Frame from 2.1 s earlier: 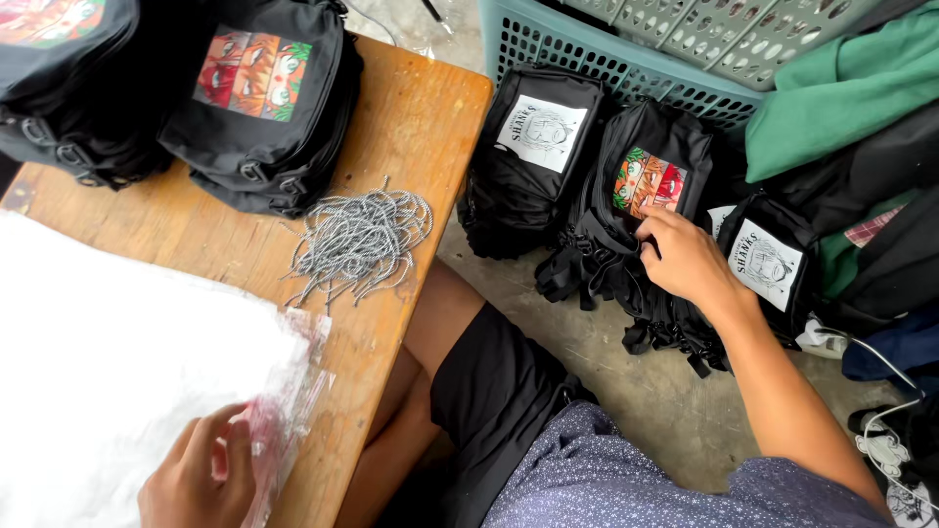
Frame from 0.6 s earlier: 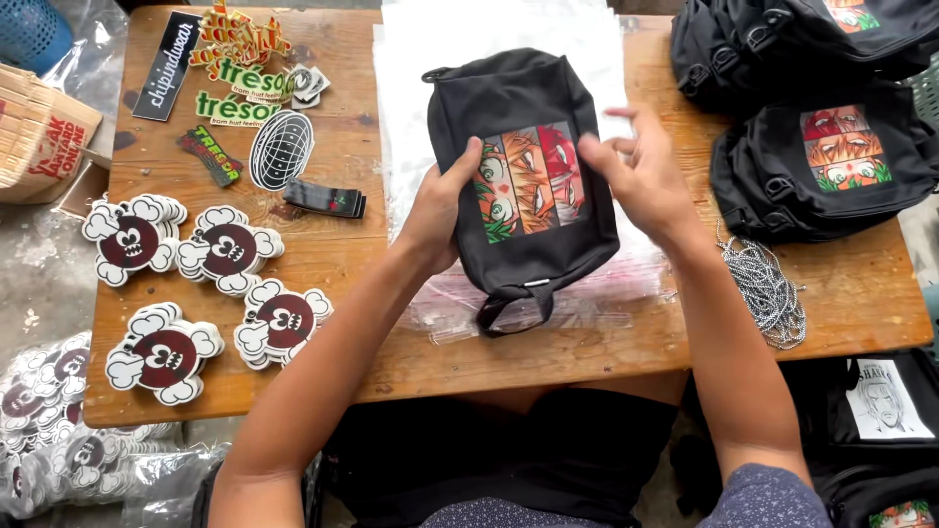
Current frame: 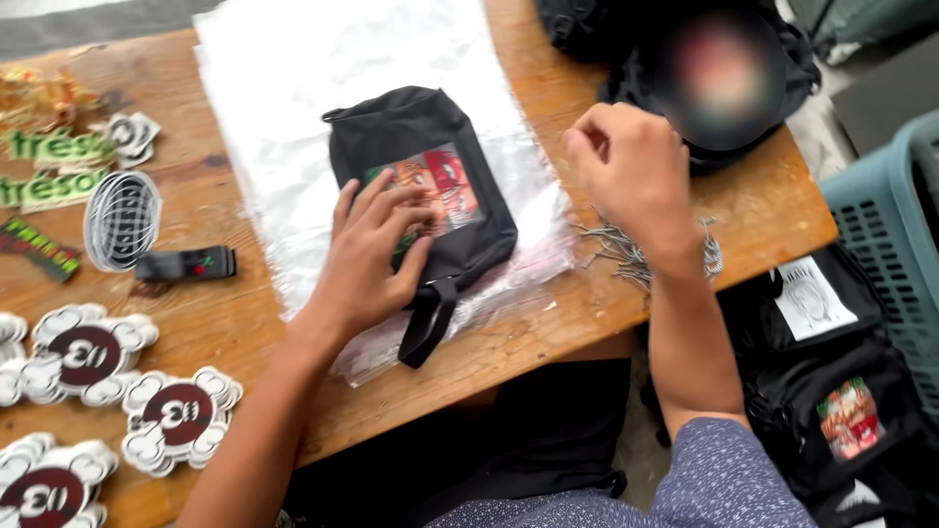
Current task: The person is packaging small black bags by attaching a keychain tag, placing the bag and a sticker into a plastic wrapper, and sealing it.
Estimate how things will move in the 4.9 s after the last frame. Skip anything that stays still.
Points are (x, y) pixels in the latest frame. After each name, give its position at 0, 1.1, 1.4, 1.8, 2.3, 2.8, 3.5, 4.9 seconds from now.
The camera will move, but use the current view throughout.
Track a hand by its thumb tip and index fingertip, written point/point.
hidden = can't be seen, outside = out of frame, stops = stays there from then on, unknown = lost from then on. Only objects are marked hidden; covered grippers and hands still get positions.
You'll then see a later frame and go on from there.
black pouch with anime eyes print: (423, 191) (410, 208) stops
skull and crossbones tag: (179, 415) (179, 415) (179, 415) (179, 415) (183, 393) (133, 324) (393, 183) (395, 217)
silver ball chain: hidden (520, 215) hidden hidden hidden (227, 335) (438, 148) hidden
left hand: (433, 245)/(436, 224) (419, 249)/(421, 203) (417, 249)/(431, 231) (438, 260)/(435, 253) (416, 256)/(424, 244) (437, 251)/(443, 237) (407, 236)/(411, 217) (394, 223)/(388, 209)
right hand: (567, 136)/(575, 145) (543, 189)/(534, 197) (396, 210)/(384, 215) (104, 171)/(178, 192) (187, 425)/(195, 361) (125, 299)/(159, 303) (410, 164)/(424, 172) (405, 198)/(387, 191)

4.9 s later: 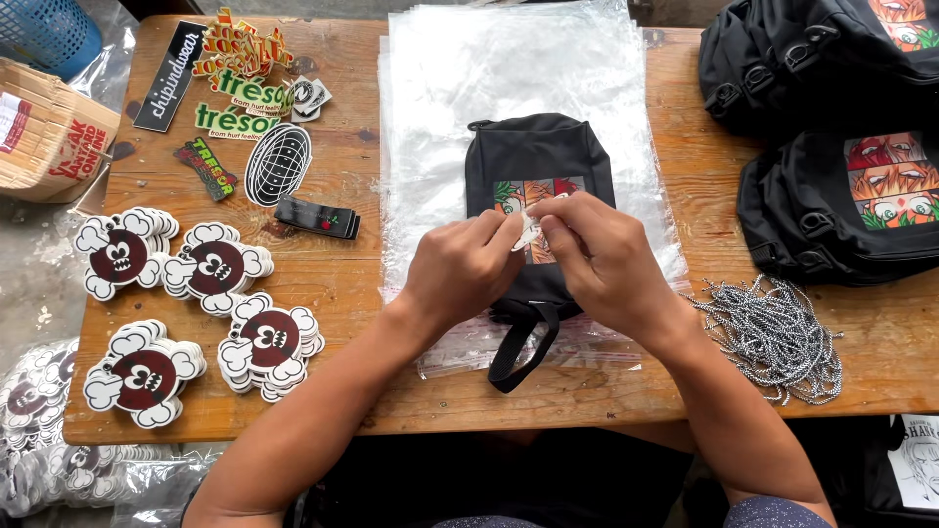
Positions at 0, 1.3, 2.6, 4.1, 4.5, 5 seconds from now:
skull and crossbones tag: (525, 230) (573, 257) (562, 250) (546, 259) stops
silver ball chain: hidden (604, 272) (597, 273) (540, 244) stops
left hand: (519, 236)/(518, 222) (550, 299)/(550, 293) (530, 246)/(523, 260) (538, 248)/(535, 237) (538, 249)/(522, 233) (537, 252)/(520, 235)
right hand: (549, 215)/(531, 204) (586, 239)/(588, 246) (596, 205)/(591, 237) (543, 238)/(543, 215) (540, 239)/(532, 234) (542, 245)/(535, 239)

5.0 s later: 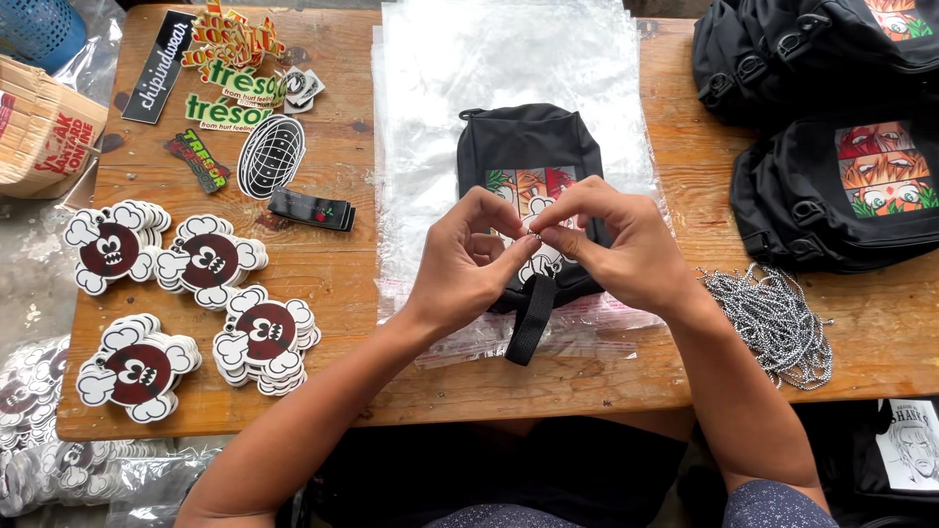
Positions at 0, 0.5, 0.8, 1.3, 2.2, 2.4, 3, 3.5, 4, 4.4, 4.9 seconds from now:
skull and crossbones tag: (541, 252) (542, 251) (546, 245) (538, 254) (541, 241) (540, 234) (541, 220) (541, 251) (537, 252) (543, 254) (547, 252)
silver ball chain: (534, 238) (536, 241) (541, 249) (538, 248) (543, 258) (543, 257) (545, 251) (539, 248) (529, 244) (530, 244) (531, 251)
left hand: (535, 239)/(519, 223) (536, 239)/(522, 221) (536, 243)/(526, 227) (532, 233)/(541, 218) (531, 252)/(531, 255) (531, 243)/(534, 253) (542, 244)/(547, 237) (533, 237)/(538, 234) (525, 239)/(526, 242) stops
right hand: (540, 232)/(533, 226) (541, 238)/(532, 230) (550, 245)/(547, 246) (549, 217)/(547, 226) (555, 239)/(555, 241) (552, 242)/(560, 247) (550, 237)/(546, 246) (542, 239)/(537, 233) (539, 229)/(539, 238) (543, 228)/(540, 245) (534, 233)/(535, 236)

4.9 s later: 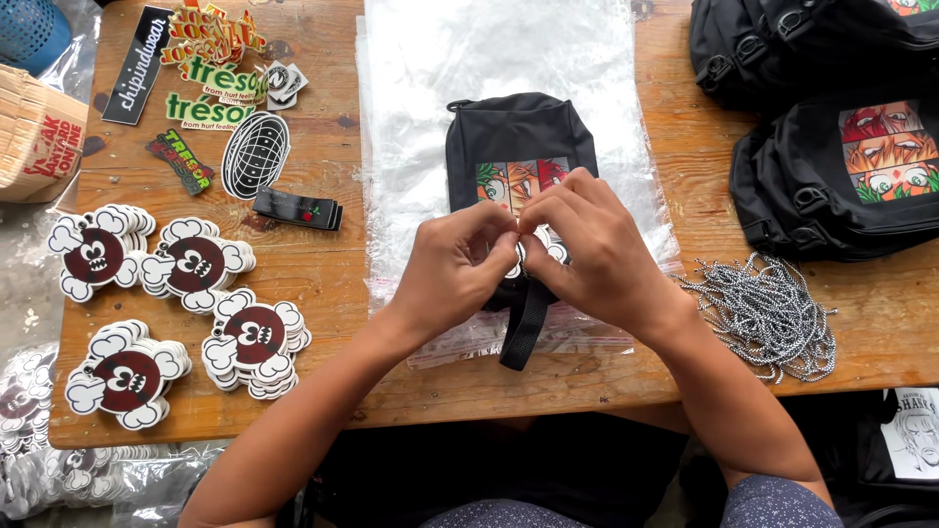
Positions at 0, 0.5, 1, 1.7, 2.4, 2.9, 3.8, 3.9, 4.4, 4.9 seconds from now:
black pouch with anime eyes print: (522, 185) (522, 185) (522, 185) (522, 185) (522, 185) (522, 185) (524, 185) (520, 192) (581, 235) (629, 319)
skull and crossbones tag: (537, 249) (531, 248) (531, 244) (523, 243) (525, 234) (540, 221) (521, 213) (522, 231) (581, 278) (635, 339)
silver ball chain: (521, 249) (519, 243) (527, 238) (525, 244) (514, 265) (527, 263) (545, 277) (547, 298) (597, 363) (674, 393)
left hand: (515, 238)/(523, 239) (515, 227)/(521, 228) (519, 231)/(522, 235) (518, 239)/(520, 238) (506, 240)/(511, 236) (496, 242)/(513, 234) (492, 181)/(465, 171) (511, 199)/(498, 186) (572, 250)/(557, 226) (468, 287)/(463, 264)
right hand: (524, 230)/(523, 234) (524, 230)/(518, 229) (541, 218)/(538, 220) (535, 217)/(519, 221) (546, 265)/(534, 239) (541, 193)/(522, 205) (586, 155)/(585, 146) (587, 162)/(586, 142) (594, 301)/(607, 241) (660, 346)/(681, 331)

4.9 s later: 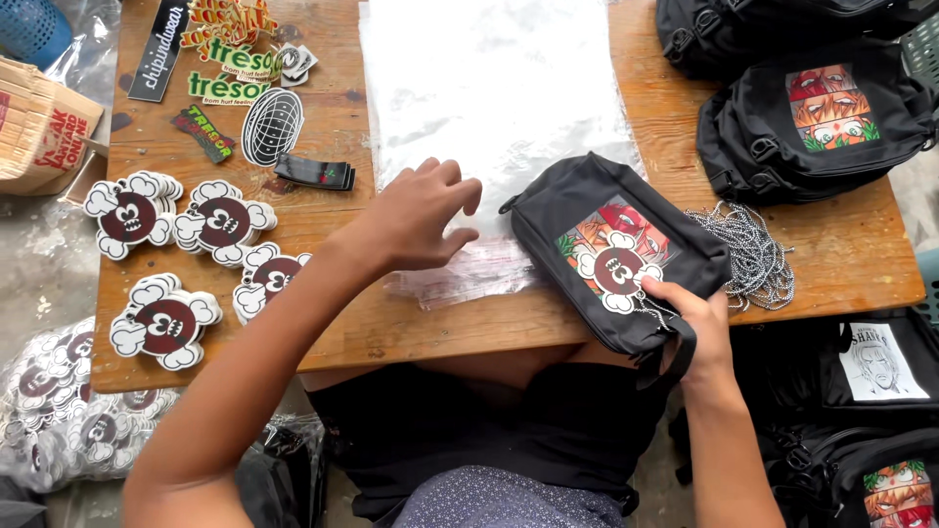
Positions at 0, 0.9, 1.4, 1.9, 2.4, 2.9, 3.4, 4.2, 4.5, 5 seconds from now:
black pouch with anime eyes print: (613, 252) (606, 304) (579, 204) (561, 128) (558, 133) (561, 135) (554, 128) stops
skull and crossbones tag: (619, 270) (628, 326) (574, 212) (548, 114) (539, 125) (548, 128) (539, 139) stops
silver ball chain: (654, 314) (687, 375) (593, 263) hidden hidden hidden hidden hidden hidden hidden
clear plastic wrapper: (496, 125) (523, 137) (532, 146) (528, 155) (513, 146) (517, 145) (530, 142) (514, 142) (504, 141) (503, 143)
left hand: (472, 230)/(467, 211) (505, 158)/(497, 163) (536, 208)/(533, 210) (522, 228)/(518, 231) (491, 296)/(479, 257) (428, 284)/(436, 271) (524, 289)/(480, 215) (532, 189)/(518, 124) (527, 189)/(508, 127) (516, 198)/(501, 132)
right hand: (641, 272)/(659, 262) (663, 331)/(644, 298) (600, 229)/(600, 216) (563, 146)/(559, 135) (588, 161)/(567, 147) (613, 213)/(589, 189) (658, 331)/(631, 313) (562, 167)/(573, 123) (466, 131)/(489, 101) (313, 178)/(322, 160)

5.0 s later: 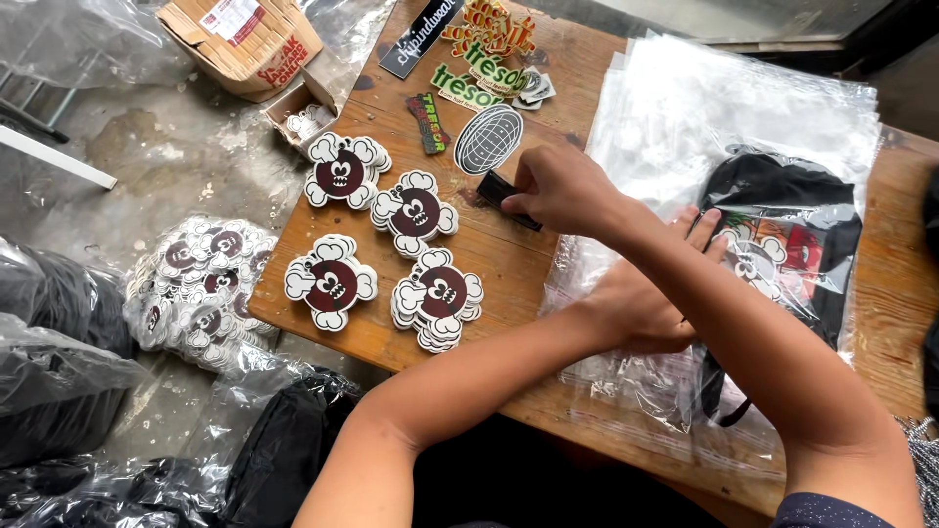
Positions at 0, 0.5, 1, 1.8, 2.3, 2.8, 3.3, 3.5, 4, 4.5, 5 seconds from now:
clear plastic wrapper: (719, 257) (718, 258) (721, 270) (798, 297) (817, 306) (785, 286) (755, 271) (745, 272) (755, 278) (748, 278) (767, 263)
black rectangular sticker: (509, 198) (510, 191) (796, 209) hidden hidden hidden hidden hidden hidden hidden hidden
left hand: (700, 313)/(713, 240) (711, 323)/(727, 245) (741, 323)/(748, 264) (810, 382)/(840, 372) (845, 398)/(880, 404) (772, 406)/(778, 403) (575, 380)/(607, 362) (592, 378)/(594, 363) (556, 363)/(651, 353) (599, 367)/(666, 358) (655, 346)/(687, 331)
right hand: (507, 205)/(521, 191) (514, 193)/(525, 187) (788, 210)/(806, 218) (752, 503)/(781, 457) (752, 379)/(775, 348) (732, 404)/(890, 338) (829, 464)/(888, 488) (822, 465)/(853, 451) (845, 466)/(863, 424) (818, 437)/(795, 400) (868, 412)/(831, 389)

